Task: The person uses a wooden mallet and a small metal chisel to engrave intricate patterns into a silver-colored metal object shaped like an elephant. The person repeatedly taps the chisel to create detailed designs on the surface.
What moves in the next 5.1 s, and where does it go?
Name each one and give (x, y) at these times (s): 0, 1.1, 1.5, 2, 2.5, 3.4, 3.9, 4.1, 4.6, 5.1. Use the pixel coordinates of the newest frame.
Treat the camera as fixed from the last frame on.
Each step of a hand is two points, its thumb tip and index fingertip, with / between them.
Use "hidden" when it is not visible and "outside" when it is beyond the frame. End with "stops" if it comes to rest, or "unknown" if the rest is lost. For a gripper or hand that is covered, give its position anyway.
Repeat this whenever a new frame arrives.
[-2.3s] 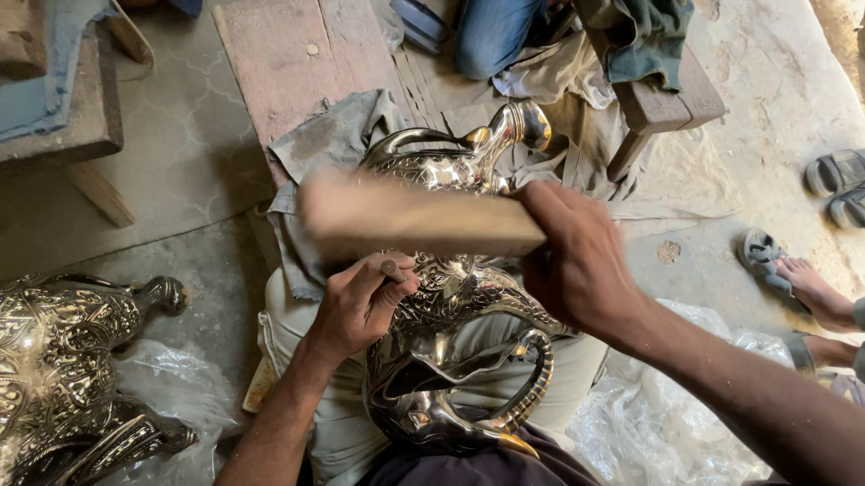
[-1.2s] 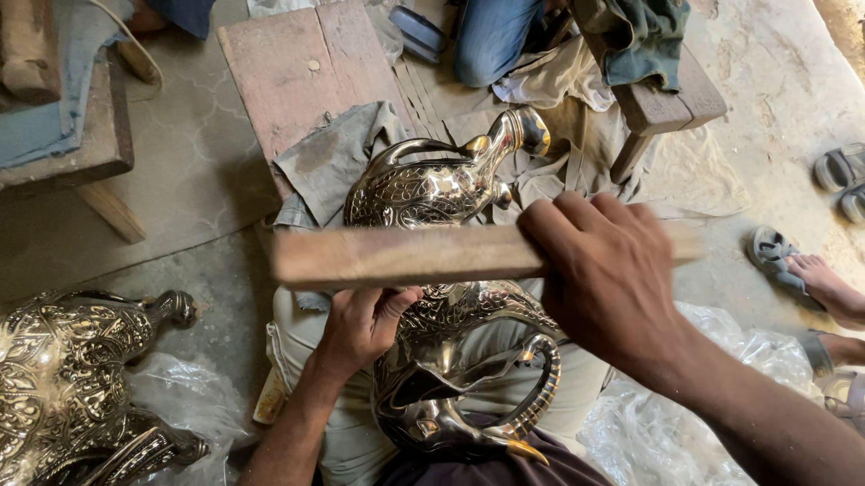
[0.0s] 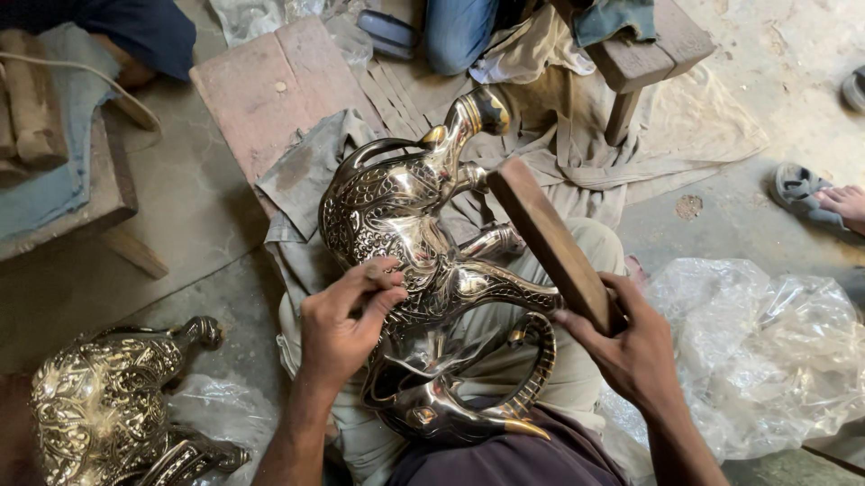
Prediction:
wooden mallet stick: (561, 250) (565, 294) (570, 298) (569, 289) (559, 309) (567, 279) (502, 236) (541, 248) (534, 242) (532, 233)
small metal chisel: (384, 279) hidden hidden (446, 280) (429, 285) (398, 295) (395, 304) (397, 303) (401, 301) (405, 299)
left hand: (399, 287)/(387, 257) (435, 298)/(436, 271) (438, 297)/(436, 275) (433, 298)/(440, 270) (426, 298)/(448, 262) (419, 303)/(408, 288) (420, 306)/(405, 295) (422, 305)/(405, 289) (423, 302)/(412, 286) (423, 303)/(410, 294)
right hand: (563, 317)/(594, 275) (588, 304)/(574, 270) (592, 308)/(574, 276) (582, 317)/(589, 273) (575, 334)/(566, 287) (576, 277)/(564, 262) (561, 252)/(539, 230) (548, 245)/(534, 234) (565, 248)/(533, 217) (566, 242)/(540, 205)

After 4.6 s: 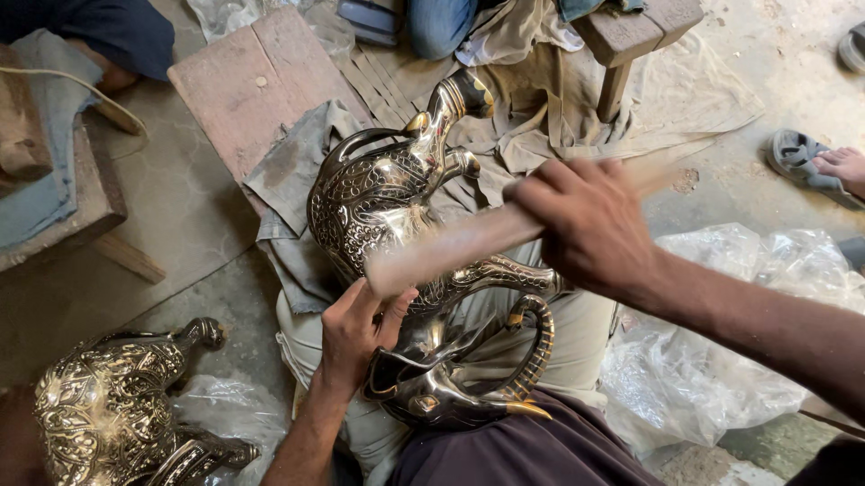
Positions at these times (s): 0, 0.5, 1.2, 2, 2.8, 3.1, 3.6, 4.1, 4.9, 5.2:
wooden mallet stick: (520, 224) (516, 214) (534, 250) (540, 256) (582, 282) (559, 297) (577, 290) (566, 296) (558, 269) (595, 238)
small metal chisel: (390, 292) (394, 289) hidden hidden (446, 281) (449, 283) (452, 286) (453, 286) (414, 274) (426, 287)
left hand: (413, 292)/(401, 276) (413, 292)/(400, 284) (411, 294)/(404, 279) (410, 291)/(397, 276) (416, 294)/(437, 275) (423, 298)/(438, 274) (420, 295)/(441, 279) (420, 295)/(440, 282) (398, 291)/(421, 262) (410, 297)/(422, 277)
right hand: (554, 228)/(518, 198) (553, 222)/(522, 185) (569, 254)/(536, 222) (563, 267)/(544, 239) (574, 303)/(588, 284) (572, 322)/(571, 291) (576, 302)/(594, 294) (574, 328)/(580, 308) (575, 296)/(576, 268) (552, 284)/(559, 265)

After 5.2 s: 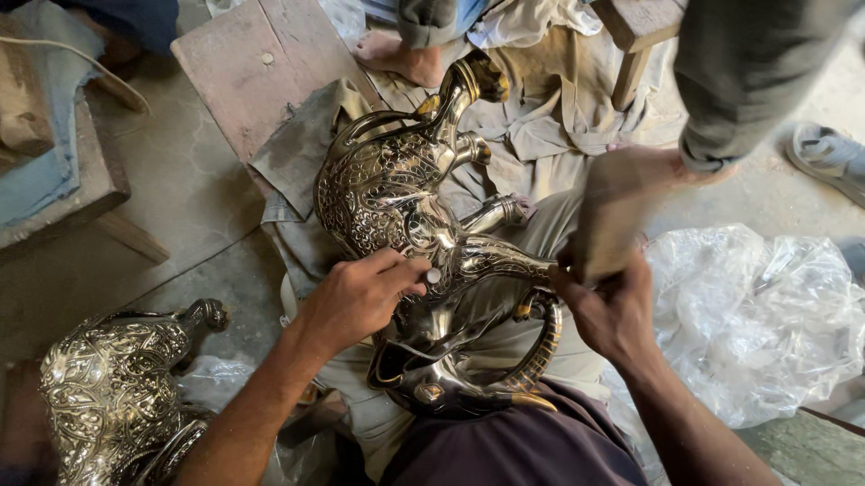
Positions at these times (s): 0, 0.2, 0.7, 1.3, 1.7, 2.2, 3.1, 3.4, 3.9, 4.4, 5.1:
wooden mallet stick: (605, 229) (596, 267) (567, 289) (566, 297) (716, 306) (665, 261) (614, 215) (657, 261) (654, 255) (650, 151) (330, 206)
small metal chisel: (431, 277) (436, 276) (440, 276) (448, 282) (460, 273) (443, 266) (353, 284) (277, 327) (306, 330) (322, 272) (343, 270)
left hand: (414, 287)/(427, 266) (414, 285)/(432, 263) (408, 286)/(434, 263) (413, 284)/(439, 267) (420, 277)/(450, 265) (428, 284)/(435, 259) (386, 283)/(375, 277) (299, 321)/(288, 317) (318, 329)/(309, 321) (349, 276)/(328, 261) (355, 263)/(350, 264)
right hand: (560, 276)/(567, 256) (578, 277)/(592, 256) (576, 305)/(580, 273) (580, 313)/(585, 278) (603, 302)/(634, 283) (605, 277)/(615, 262) (591, 271)/(610, 246) (619, 267)/(631, 265) (617, 260)/(629, 256) (578, 240)/(603, 188) (341, 183)/(309, 178)

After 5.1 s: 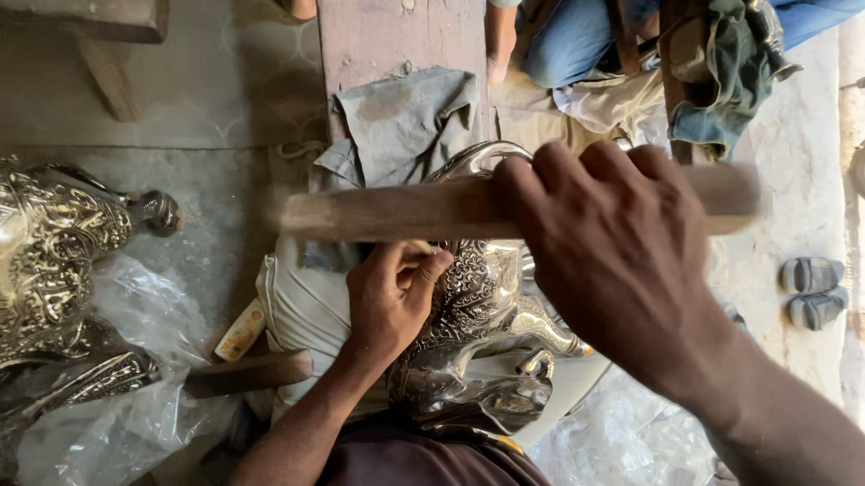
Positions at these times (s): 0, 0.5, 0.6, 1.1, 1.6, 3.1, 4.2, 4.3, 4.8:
wooden mallet stick: (520, 207) (478, 204) (495, 206) (423, 212) (395, 177) (467, 206) (434, 190) (522, 206) (430, 201)
small metal chisel: (424, 248) (432, 247) (433, 249) (431, 260) (436, 242) (440, 254) stops
left hand: (446, 252)/(431, 246) (453, 257)/(441, 252) (452, 257)/(441, 252) (453, 259)/(443, 252) (456, 254)/(444, 251) (458, 263)/(445, 257) (456, 259)/(444, 252) (457, 261)/(444, 257) (460, 261)/(446, 259)
right hand: (549, 194)/(528, 168) (549, 202)/(543, 178) (550, 207)/(544, 175) (586, 225)/(571, 197) (556, 203)/(542, 167) (587, 210)/(582, 195) (560, 200)/(556, 180) (566, 192)/(567, 181) (565, 188)/(552, 184)

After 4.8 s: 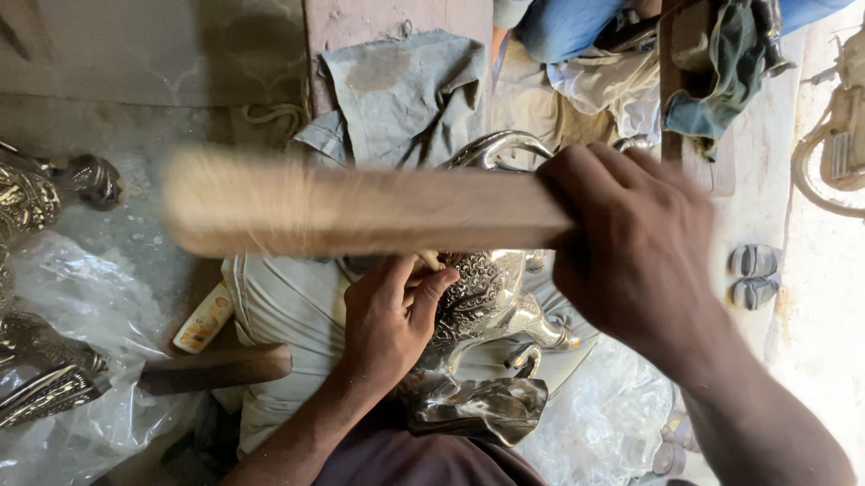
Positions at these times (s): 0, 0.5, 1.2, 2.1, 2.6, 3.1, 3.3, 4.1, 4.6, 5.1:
wooden mallet stick: (426, 209) (415, 193) (523, 232) (523, 137) (520, 201) (482, 153) (451, 207) (458, 216) (431, 190) (516, 238)
small metal chisel: (432, 262) (425, 263) (422, 268) (434, 264) (389, 231) (414, 238) (416, 241) (418, 244) (423, 242) (426, 245)
left hand: (452, 273)/(436, 269) (453, 277)/(438, 269) (442, 279)/(427, 276) (442, 287)/(437, 265) (420, 251)/(413, 236) (434, 257)/(421, 236) (436, 257)/(427, 240) (435, 258)/(430, 237) (432, 265)/(430, 249) (438, 257)/(435, 236)
right hand: (576, 205)/(564, 201) (573, 219)/(553, 200) (581, 235)/(551, 203) (545, 291)/(581, 265) (575, 312)/(619, 279) (574, 258)/(613, 200) (555, 263)/(555, 218) (579, 262)/(556, 228) (569, 263)/(557, 230) (582, 249)/(574, 237)

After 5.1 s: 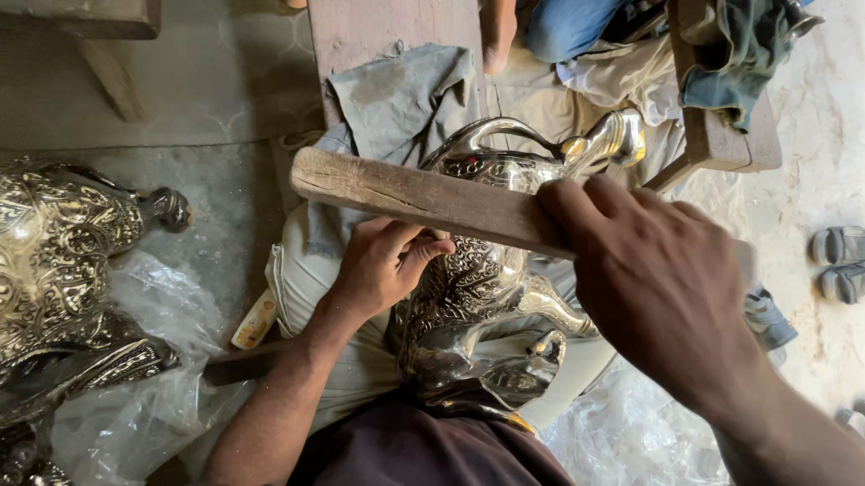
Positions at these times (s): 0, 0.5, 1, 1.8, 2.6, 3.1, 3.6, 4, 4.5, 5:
wooden mallet stick: (514, 219) (630, 178) (646, 305) (673, 242) (598, 219) (603, 168) (597, 221) (596, 178) (581, 205) (657, 166)
small metal chisel: (438, 235) (369, 239) (350, 261) (528, 224) (533, 236) (539, 231) (540, 234) (542, 229) (525, 234) (508, 227)
left hand: (450, 246)/(445, 227) (398, 255)/(387, 241) (374, 276)/(355, 238) (544, 243)/(533, 208) (544, 249)/(539, 227) (551, 252)/(542, 228) (551, 248)/(548, 218) (552, 250)/(543, 229) (536, 251)/(526, 233) (525, 237)/(508, 214)
right hand: (576, 222)/(568, 212) (585, 270)/(618, 252) (595, 325)/(599, 328) (609, 297)/(624, 293) (640, 247)/(648, 228) (646, 252)/(648, 223) (649, 253)/(653, 235) (647, 272)/(654, 248) (639, 266)/(650, 235) (644, 250)/(679, 207)

